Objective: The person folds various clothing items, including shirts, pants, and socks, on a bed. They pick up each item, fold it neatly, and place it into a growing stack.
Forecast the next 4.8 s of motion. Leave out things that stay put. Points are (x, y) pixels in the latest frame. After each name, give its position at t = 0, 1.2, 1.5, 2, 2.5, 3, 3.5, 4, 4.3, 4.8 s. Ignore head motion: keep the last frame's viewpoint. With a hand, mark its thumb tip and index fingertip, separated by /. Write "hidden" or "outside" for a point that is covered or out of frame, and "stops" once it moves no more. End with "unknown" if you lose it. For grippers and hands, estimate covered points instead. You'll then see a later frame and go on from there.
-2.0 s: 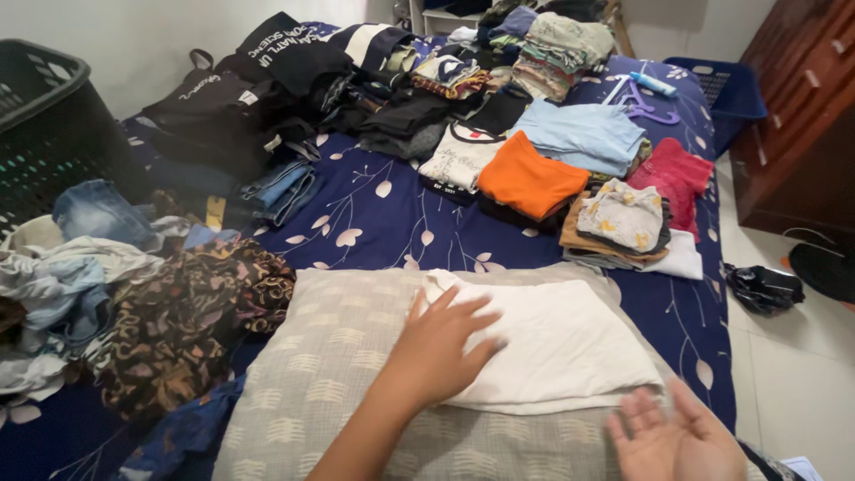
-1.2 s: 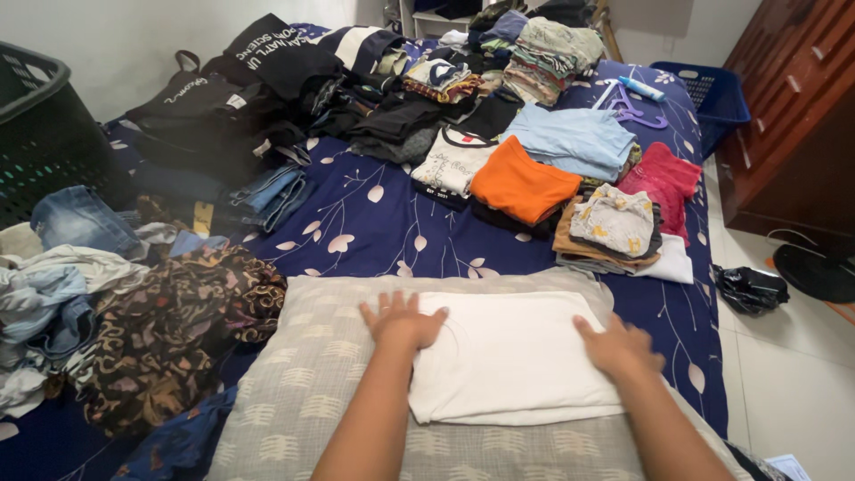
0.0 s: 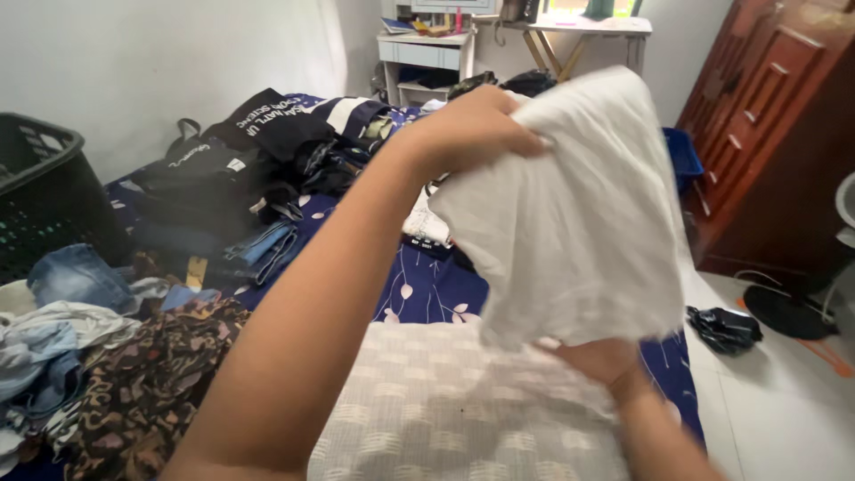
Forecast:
white folded garment: (574, 214) (564, 158) (566, 181) (561, 178) (576, 185) (565, 180) (546, 180) stops
left hand: (539, 152)/(521, 145) (462, 141)/(454, 132) (421, 249)/(418, 236) (428, 242)/(422, 227) (430, 245)/(422, 228) (429, 244)/(421, 227) (409, 275)/(400, 260) (349, 327)/(305, 301) (191, 463)/(171, 457) (199, 447)/(197, 433)
right hand: (615, 278)/(566, 267) (613, 157)/(606, 161) (621, 202)/(648, 195) (520, 191)/(530, 174) (512, 170)/(520, 164) (488, 182)/(492, 170) (421, 294)/(416, 273) (359, 333)/(352, 312) (300, 370)/(287, 348) (320, 364)/(310, 348)

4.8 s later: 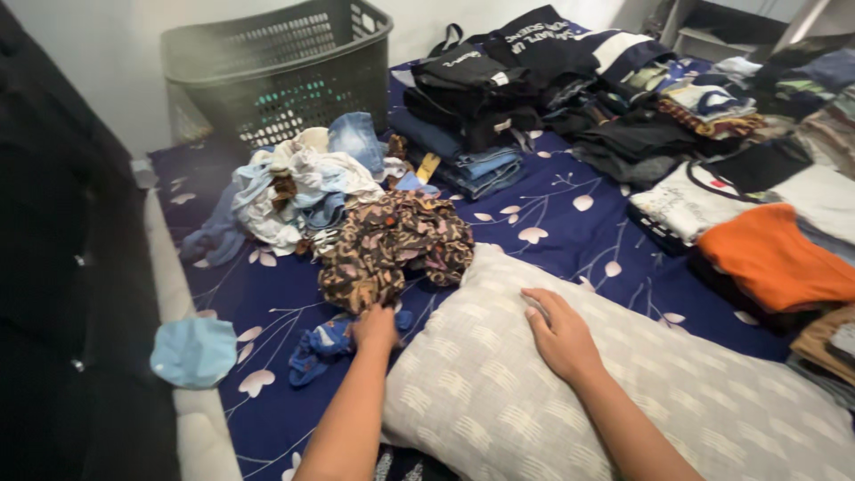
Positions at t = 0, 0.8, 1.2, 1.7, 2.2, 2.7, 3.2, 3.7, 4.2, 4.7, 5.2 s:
blue printed underwear: (337, 339) (647, 275) (757, 282) (829, 399) (751, 477) (743, 479) (754, 478) (759, 429) (836, 460) outside outside
left hand: (391, 318)/(391, 306) (644, 207)/(672, 188) (744, 199)/(761, 182) (771, 236)/(773, 233) (709, 430)/(731, 429) outside outside (776, 420)/(775, 406) (822, 369)/(798, 360) outside (762, 445)/(738, 426)
right hand: (530, 311)/(524, 291) (732, 246)/(718, 242) outside outside outside outside outside outside/(818, 460) outside (838, 475)/outside (846, 465)/(852, 472)

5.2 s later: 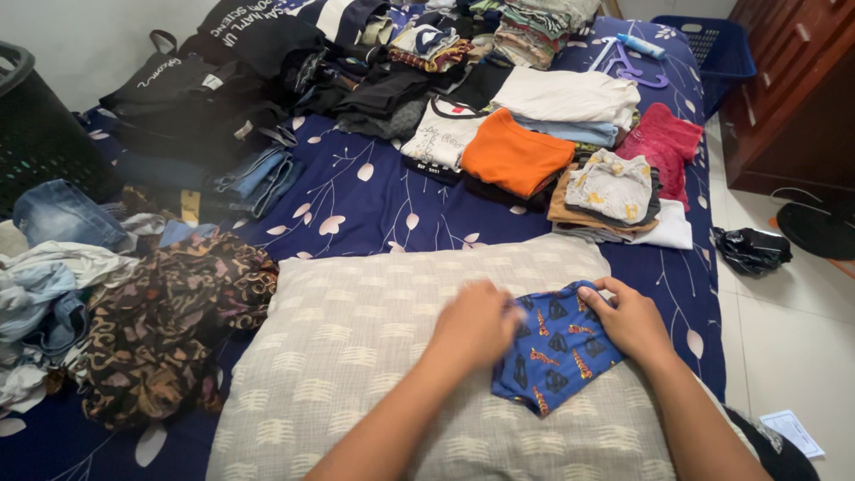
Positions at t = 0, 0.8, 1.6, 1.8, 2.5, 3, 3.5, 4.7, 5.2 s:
blue printed underwear: (554, 347) (554, 348) (515, 344) (523, 319) (620, 188) (600, 183) (621, 181) stops
light blue baby pants: hidden hidden hidden hidden hidden hidden hidden (35, 276) (67, 285)
brown patterned garment: (174, 321) (174, 321) (174, 321) (174, 321) (174, 321) (174, 321) (174, 321) (220, 301) (207, 322)
bunch of light-colored clothes: (51, 307) (51, 307) (51, 307) (51, 307) (51, 307) (51, 307) (51, 307) outside (44, 309)
left hand: (522, 316)/(507, 309) (539, 345)/(545, 315) (500, 240)/(504, 232) (491, 224)/(501, 223) (452, 222)/(466, 223) (456, 221)/(468, 220) (411, 201)/(408, 191) (51, 337)/outside (63, 327)/(29, 325)
right hand: (581, 290)/(589, 290) (561, 293)/(587, 295) (539, 399)/(495, 358) (541, 321)/(523, 300) (632, 176)/(667, 159) (550, 185)/(568, 155) (478, 203)/(496, 163) (108, 316)/(118, 237) (113, 304)/(122, 268)

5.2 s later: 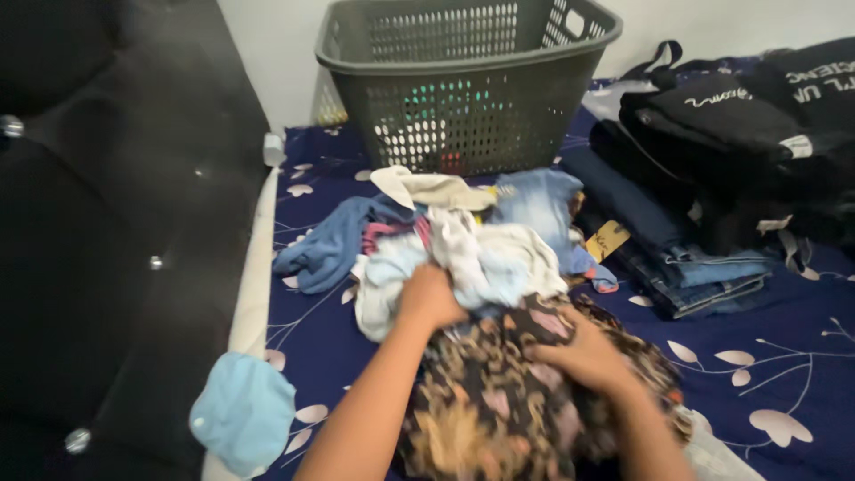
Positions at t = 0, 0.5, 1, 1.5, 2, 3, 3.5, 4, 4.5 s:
yellow and white cloth pad: hidden (502, 208) (502, 208) (513, 210) (568, 272) outside outside outside outside
light blue baby pants: (497, 283) (488, 429) hidden hidden hidden (475, 461) stops
brown patterned garment: (534, 394) outside stops
bunch of light-colored clothes: (457, 274) (440, 379) (432, 365) stops
left hand: (464, 312)/(446, 285) (442, 433)/(427, 392) (555, 242)/(552, 201) (508, 222)/(507, 219) (580, 295)/(574, 297) outside outside outside outside
right hand: (526, 352)/(547, 310) (498, 367)/(513, 327) (563, 325)/(572, 302) (596, 313)/(625, 287) (625, 323)/(650, 307) outside outside outside outside

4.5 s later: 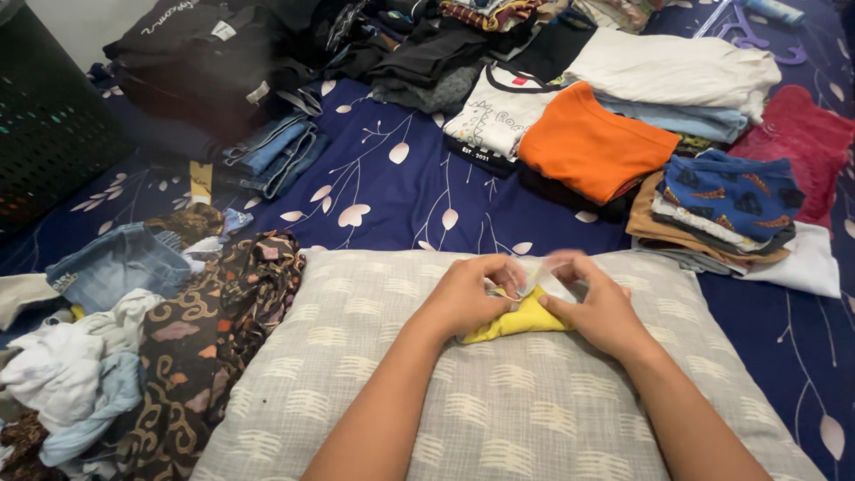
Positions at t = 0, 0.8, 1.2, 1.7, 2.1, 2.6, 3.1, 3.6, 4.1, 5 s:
yellow and white cloth pad: (521, 311) (538, 313) (536, 258) (536, 300) (551, 327) (557, 327) (544, 325) (560, 314) (548, 200) (548, 200)
left hand: (512, 306)/(522, 286) (510, 331)/(527, 302) (509, 250)/(512, 233) (508, 246)/(527, 259) (539, 298)/(539, 310) (530, 303)/(534, 313) (539, 311)/(531, 315) (540, 299)/(536, 294) (497, 326)/(491, 289) (167, 369)/(145, 338)
right hand: (542, 302)/(548, 269) (557, 339)/(542, 302) (555, 276)/(549, 271) (571, 277)/(561, 273) (574, 293)/(561, 298) (545, 301)/(541, 300) (547, 307)/(549, 295) (549, 297)/(540, 286) (563, 269)/(580, 227) (202, 424)/(177, 366)

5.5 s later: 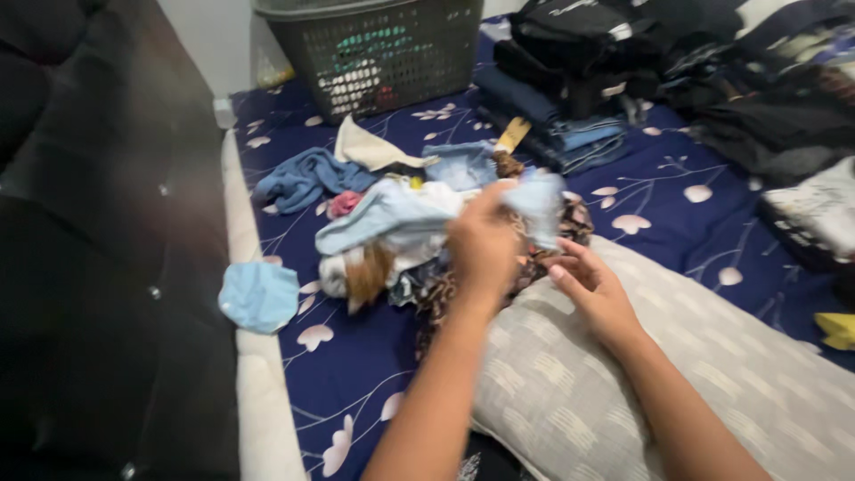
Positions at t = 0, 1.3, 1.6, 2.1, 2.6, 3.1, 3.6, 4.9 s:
light blue baby pants: (427, 211) (610, 317) (596, 311) (850, 333) outside outside outside hidden
left hand: (505, 218)/(511, 191) (643, 324)/(635, 305) (590, 297)/(559, 260) outside outside outside outside unknown
right hand: (554, 269)/(549, 240) (763, 382)/(819, 307) (759, 368)/(785, 324) outside outside unknown

